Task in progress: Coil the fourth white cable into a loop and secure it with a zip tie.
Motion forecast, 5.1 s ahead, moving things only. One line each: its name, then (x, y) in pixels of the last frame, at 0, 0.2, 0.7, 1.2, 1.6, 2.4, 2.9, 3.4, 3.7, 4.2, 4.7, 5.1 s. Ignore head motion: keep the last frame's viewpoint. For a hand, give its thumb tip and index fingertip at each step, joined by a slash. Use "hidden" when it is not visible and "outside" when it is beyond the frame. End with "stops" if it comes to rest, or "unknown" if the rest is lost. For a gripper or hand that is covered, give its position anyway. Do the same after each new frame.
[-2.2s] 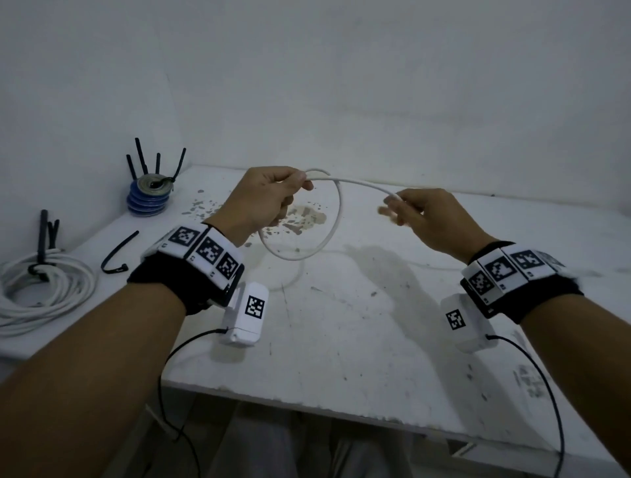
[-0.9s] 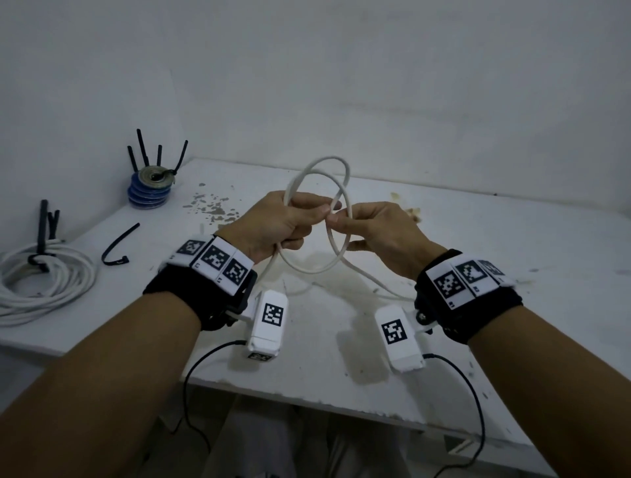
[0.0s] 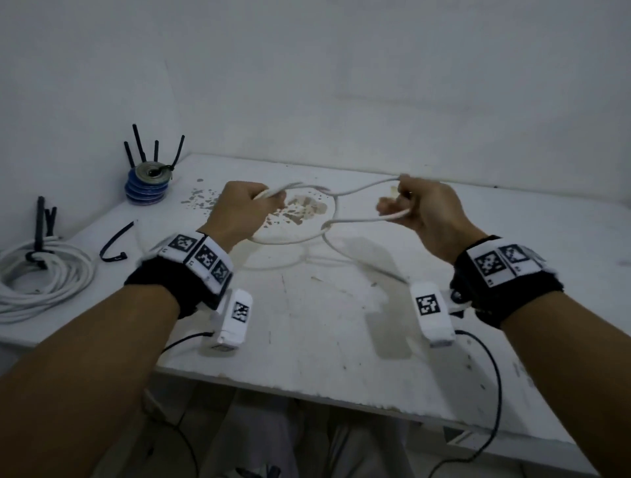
white cable: (332, 207) (331, 220) (320, 206) (319, 231) (332, 226) (322, 221) (323, 231) (335, 210) (306, 233) (309, 251) (304, 254) (318, 263)
left hand: (285, 191)/(282, 208) (290, 212)/(285, 223) (268, 163)/(282, 184) (284, 193)/(297, 213) (282, 194)/(299, 212) (257, 204)/(269, 215) (275, 189)/(287, 210) (279, 174)/(288, 194) (275, 171)/(296, 201) (276, 212)/(278, 237) (281, 196)/(293, 205) (309, 229)/(313, 224)
right hand: (398, 180)/(396, 191) (399, 188)/(399, 200) (405, 264)/(423, 247) (328, 311)/(331, 292) (333, 257)/(338, 261) (371, 176)/(359, 194) (372, 164)/(375, 217) (332, 237)/(343, 239) (336, 217)/(339, 230) (370, 216)/(380, 231) (408, 236)/(415, 239) (398, 188)/(397, 199)

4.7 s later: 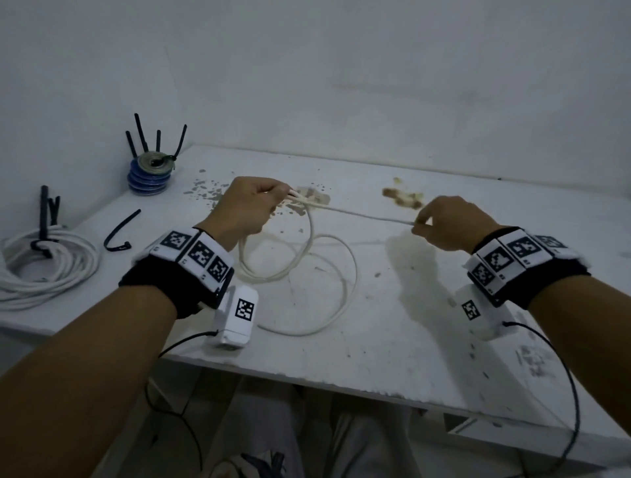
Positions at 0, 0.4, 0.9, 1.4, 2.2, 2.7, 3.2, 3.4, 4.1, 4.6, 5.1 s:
white cable: (309, 244) (323, 253) (330, 246) (320, 227) (306, 218) (323, 229) (312, 221) (306, 218) (307, 223) (313, 232) (318, 230)
left hand: (286, 185)/(298, 195) (314, 219)/(317, 213) (318, 212)/(323, 218) (310, 196)/(312, 212) (313, 187)/(298, 208) (307, 189)/(309, 212) (309, 219)/(301, 225) (314, 206)/(311, 209) (286, 180)/(292, 197) (300, 187)/(313, 201) (300, 191)/(310, 197)
right hand: (412, 227)/(419, 230) (404, 179)/(402, 189) (343, 191)/(342, 202) (338, 208)/(340, 217) (399, 223)/(398, 221) (349, 237)/(342, 236) (367, 211)/(366, 222) (353, 205)/(349, 209) (383, 226)/(407, 230) (340, 198)/(340, 223) (321, 246)/(335, 228)

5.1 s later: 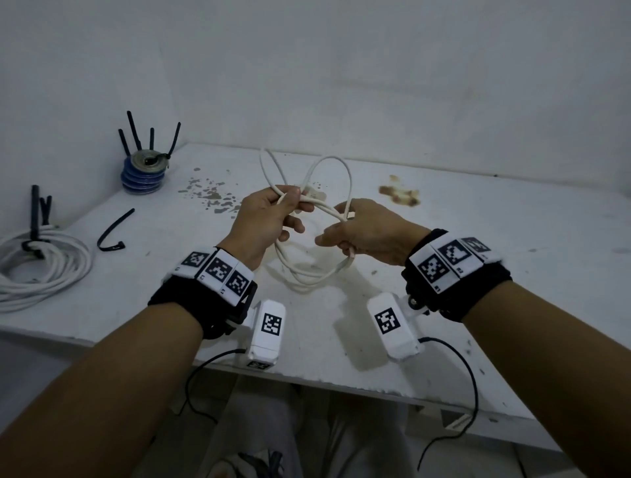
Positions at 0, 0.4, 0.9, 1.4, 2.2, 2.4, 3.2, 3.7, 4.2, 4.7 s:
white cable: (314, 229) (312, 229) (289, 217) (311, 217) (316, 226) (321, 219) (326, 243) (321, 245) (337, 270) (328, 244)
left hand: (295, 189)/(305, 195) (295, 189)/(305, 194) (258, 184)/(264, 186) (288, 176)/(296, 188) (245, 166)/(265, 188) (253, 165)/(277, 188) (334, 183)/(340, 212) (299, 179)/(313, 204) (317, 234)/(319, 220) (304, 204)/(307, 205)
right hand: (316, 245)/(331, 226) (339, 263)/(339, 243) (387, 250)/(389, 262) (343, 220)/(339, 221) (338, 213)/(350, 233) (347, 194)/(353, 216) (328, 159)/(328, 185) (340, 201)/(324, 197) (325, 229)/(341, 217) (330, 200)/(334, 208)

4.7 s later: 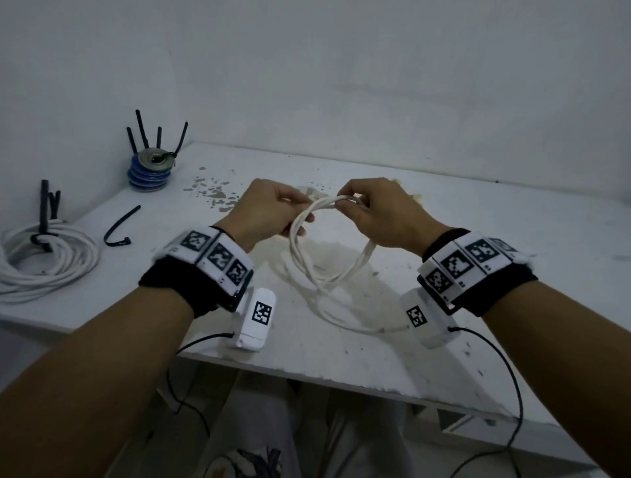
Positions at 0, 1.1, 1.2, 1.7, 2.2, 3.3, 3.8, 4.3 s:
white cable: (331, 244) (350, 229) (347, 234) (336, 237) (339, 228) (349, 237) (340, 236) (324, 233)
left hand: (308, 205)/(311, 206) (328, 226)/(308, 219) (328, 223)/(313, 214) (318, 216)/(316, 226) (298, 216)/(294, 230) (295, 239)/(321, 227) (302, 253)/(314, 240) (296, 242)/(309, 238)
right hand: (335, 201)/(338, 208) (353, 187)/(346, 193) (351, 189)/(346, 194) (346, 201)/(342, 210) (357, 191)/(352, 199) (359, 182)/(360, 210) (342, 178)/(362, 202) (325, 242)/(344, 216)

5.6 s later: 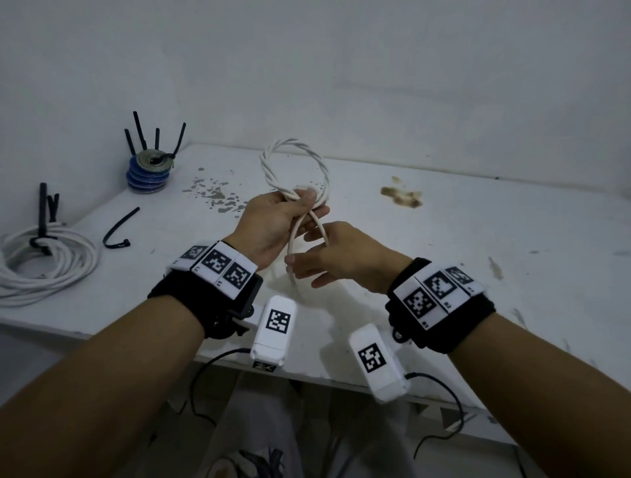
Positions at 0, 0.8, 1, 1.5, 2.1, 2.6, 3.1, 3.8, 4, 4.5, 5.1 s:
white cable: (296, 182) (305, 222) (306, 221) (330, 196) (322, 198) (321, 208) (318, 253) (324, 230) (305, 233) (208, 232) (34, 260)
black zip tie: (115, 227) (115, 227) (115, 227) (115, 227) (115, 227) (115, 227) (115, 227) (115, 227) (115, 227) (106, 222) (98, 218)
left hand: (313, 195)/(317, 195) (316, 202)/(325, 222) (305, 202)/(303, 224) (307, 188)/(307, 222) (303, 200)/(313, 213) (305, 195)/(313, 197) (317, 206)/(323, 220) (313, 204)/(298, 198) (301, 196)/(285, 223) (170, 210)/(164, 219) outside
right hand: (286, 260)/(302, 246) (318, 225)/(310, 214) (321, 226)/(320, 221) (314, 216)/(315, 221) (298, 241)/(313, 212) (321, 207)/(336, 214) (328, 193)/(348, 191) (332, 201)/(336, 217) (318, 210)/(321, 214) (224, 193)/(223, 196) (106, 242)/(120, 241)

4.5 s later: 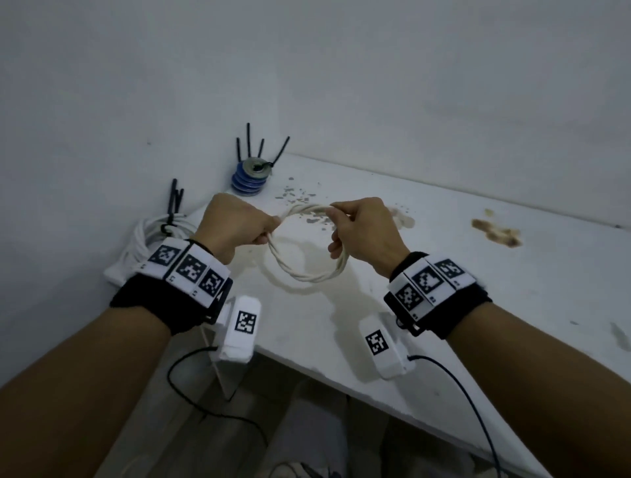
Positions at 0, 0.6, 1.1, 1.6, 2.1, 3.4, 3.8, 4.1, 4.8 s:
white cable: (308, 242) (169, 244) (220, 228) (321, 246) (349, 272) (357, 277) (344, 270) (332, 268) (204, 225)
black zip tie: (225, 221) (214, 214) (214, 193) (327, 218) (388, 223) (391, 222) (382, 210) (359, 205) (148, 161)
left hand: (278, 217)/(271, 225) (152, 189)/(144, 209) (207, 183)/(194, 190) (312, 197)/(306, 201) (376, 215)/(373, 237) (370, 218)/(390, 197) (363, 208)/(371, 225) (355, 209)/(355, 222) (168, 173)/(179, 191)
right hand: (330, 209)/(326, 211) (216, 236)/(224, 237) (257, 201)/(235, 197) (358, 227)/(340, 230) (400, 209)/(415, 200) (387, 194)/(390, 210) (387, 167)/(394, 186) (358, 162)/(367, 175) (240, 221)/(236, 229)

